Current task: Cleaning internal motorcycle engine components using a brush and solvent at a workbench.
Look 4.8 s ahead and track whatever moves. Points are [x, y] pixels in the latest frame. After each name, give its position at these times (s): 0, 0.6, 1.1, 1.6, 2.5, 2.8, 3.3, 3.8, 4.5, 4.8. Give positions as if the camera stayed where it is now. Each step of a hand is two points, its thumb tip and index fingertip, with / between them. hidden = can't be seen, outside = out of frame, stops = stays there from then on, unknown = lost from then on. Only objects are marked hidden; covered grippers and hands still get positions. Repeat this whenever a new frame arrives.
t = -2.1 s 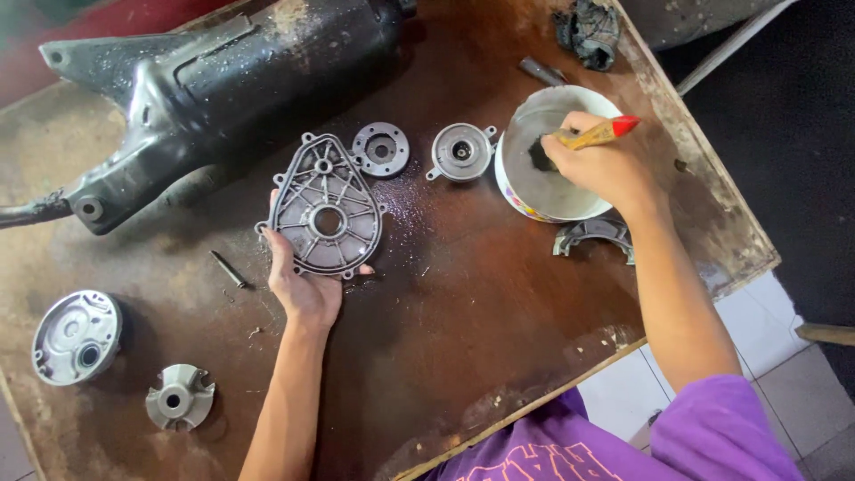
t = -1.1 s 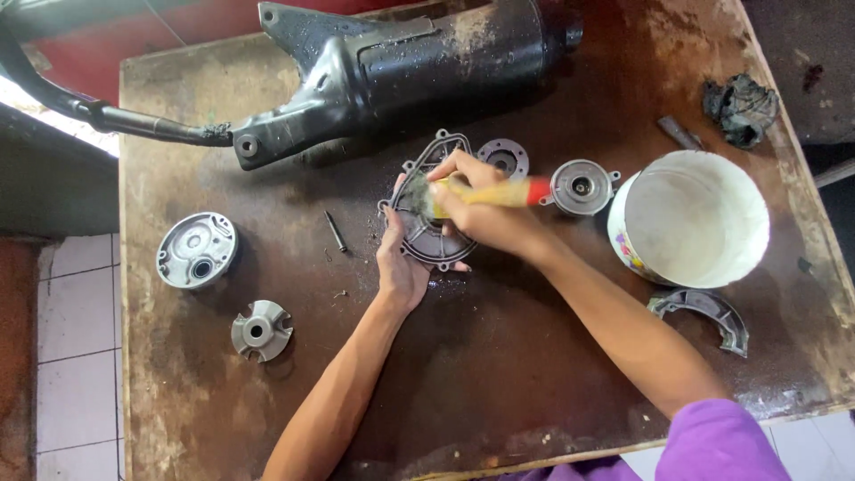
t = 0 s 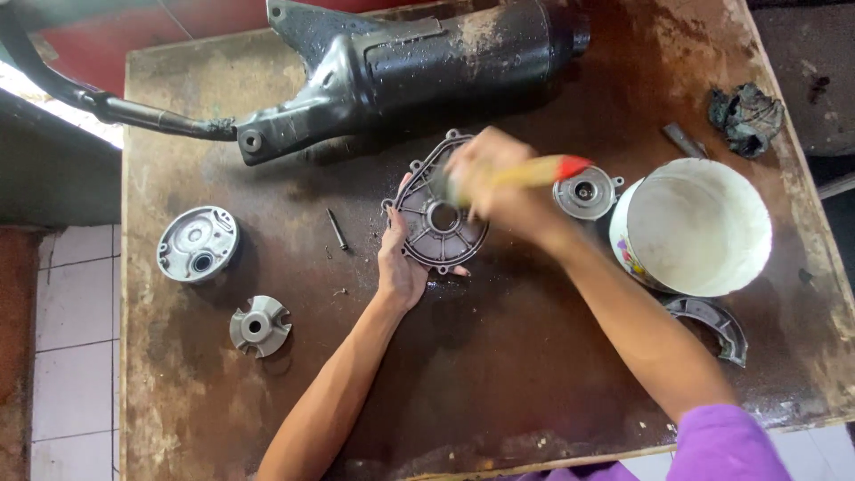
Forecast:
silver ribbed gearbox cover: [441, 206] [441, 202] [437, 203] [435, 197] [443, 193] [444, 196] [423, 187] [435, 192] [425, 177] [463, 198]
wooden paintbrush with red tip: [512, 176] [549, 169] [543, 179] [539, 186] [479, 219] [475, 224] [500, 226] [533, 191] [563, 178] [554, 236]
left hand: [387, 205]/[414, 178] [386, 209]/[406, 177] [380, 210]/[403, 177] [379, 206]/[405, 175] [380, 203]/[418, 183] [383, 205]/[410, 173] [370, 204]/[391, 170] [382, 205]/[405, 178] [411, 207]/[388, 176] [438, 219]/[429, 175]
right hand: [451, 188]/[445, 185] [501, 160]/[489, 154] [499, 159]/[484, 159] [482, 183]/[471, 190] [436, 165]/[428, 159] [432, 189]/[419, 191] [470, 174]/[454, 172] [500, 150]/[490, 143] [537, 157]/[520, 158] [500, 219]/[485, 218]

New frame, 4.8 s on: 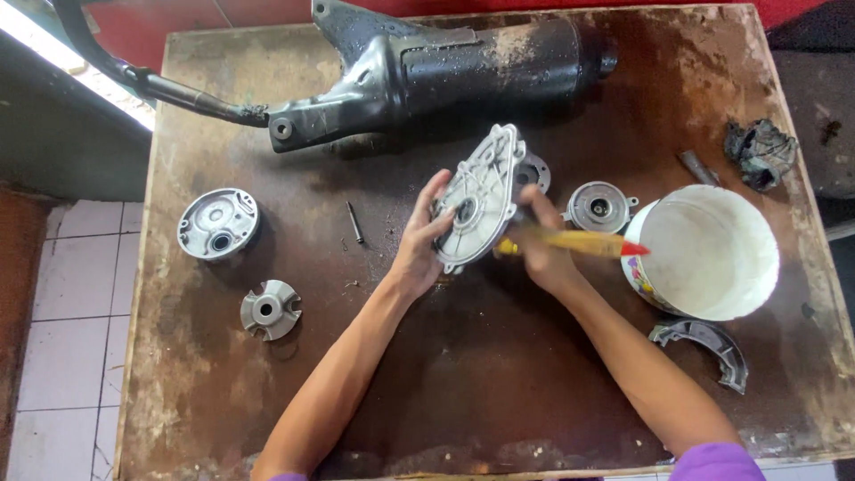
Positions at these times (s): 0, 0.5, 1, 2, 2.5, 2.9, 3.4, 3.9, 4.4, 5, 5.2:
silver ribbed gearbox cover: [477, 199] [451, 188] [442, 184] [453, 199] [460, 199] [465, 207] [437, 187] [432, 184] [431, 188] [451, 197] [460, 200]
wooden paintbrush with red tip: [564, 242] [522, 239] [534, 197] [525, 199] [494, 233] [514, 209] [511, 213] [527, 207] [525, 219] [537, 183] [514, 218]
left hand: [451, 216]/[445, 175] [392, 180]/[466, 179] [401, 188]/[448, 173] [393, 177]/[463, 178] [404, 189]/[465, 185] [413, 189]/[466, 192] [385, 189]/[438, 173] [372, 191]/[432, 169] [375, 193]/[434, 170] [399, 194]/[459, 184] [409, 197]/[465, 190]
right hand: [512, 221]/[498, 219] [481, 208]/[484, 195] [506, 161]/[501, 161] [463, 215]/[455, 201] [442, 230]/[435, 214] [454, 204]/[445, 193] [453, 237]/[443, 220] [471, 234]/[467, 223] [473, 223]/[473, 218] [469, 198]/[468, 192] [469, 191]/[477, 182]

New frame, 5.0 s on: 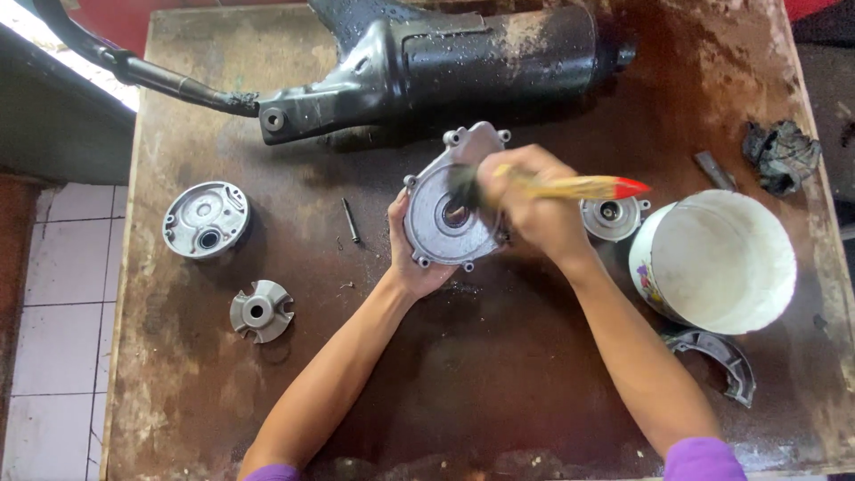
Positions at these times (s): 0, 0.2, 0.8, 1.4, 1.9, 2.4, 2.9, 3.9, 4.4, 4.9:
silver ribbed gearbox cover: [456, 199] [464, 203] [464, 207] [464, 209] [458, 201] [458, 205] [470, 217] [486, 249] [478, 218] [467, 203]
wooden paintbrush with red tip: [548, 188] [522, 226] [558, 214] [575, 195] [551, 212] [543, 233] [549, 240] [587, 253] [558, 241] [544, 227]
left hand: [400, 196]/[464, 185] [411, 199]/[469, 192] [411, 203]/[468, 197] [411, 197]/[481, 188] [403, 202]/[464, 192] [409, 204]/[465, 194] [425, 226]/[483, 212] [471, 270]/[505, 217] [435, 228]/[497, 225] [415, 207]/[468, 197]
right hand: [475, 203]/[474, 195] [475, 196]/[483, 186] [488, 197]/[495, 183] [501, 190]/[500, 178] [491, 239]/[484, 230] [485, 229]/[481, 211] [495, 199]/[498, 174] [518, 212]/[509, 195] [509, 189]/[504, 171] [482, 198]/[477, 193]

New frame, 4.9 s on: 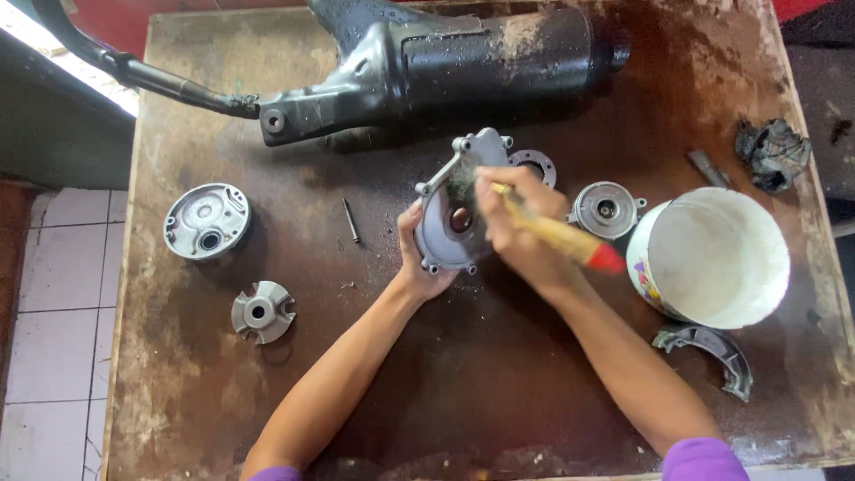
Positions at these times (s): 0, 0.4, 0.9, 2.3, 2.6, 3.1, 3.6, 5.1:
silver ribbed gearbox cover: [461, 203] [443, 203] [431, 194] [444, 197] [446, 196] [463, 192] [449, 208] [434, 193]
wooden paintbrush with red tip: [537, 224] [504, 259] [527, 229] [534, 234] [526, 240] [573, 236] [531, 216] [494, 234]
left hand: [410, 208]/[462, 197] [390, 198]/[449, 181] [381, 187]/[428, 174] [399, 197]/[443, 182] [408, 195]/[460, 186] [478, 223]/[461, 155] [485, 259]/[476, 170] [463, 192]/[460, 152]
right hand: [476, 197]/[470, 192] [452, 230]/[448, 215] [480, 210]/[475, 213] [499, 192]/[494, 195] [479, 208]/[471, 205] [517, 198]/[502, 203] [475, 203]/[478, 202] [479, 176]/[494, 146]

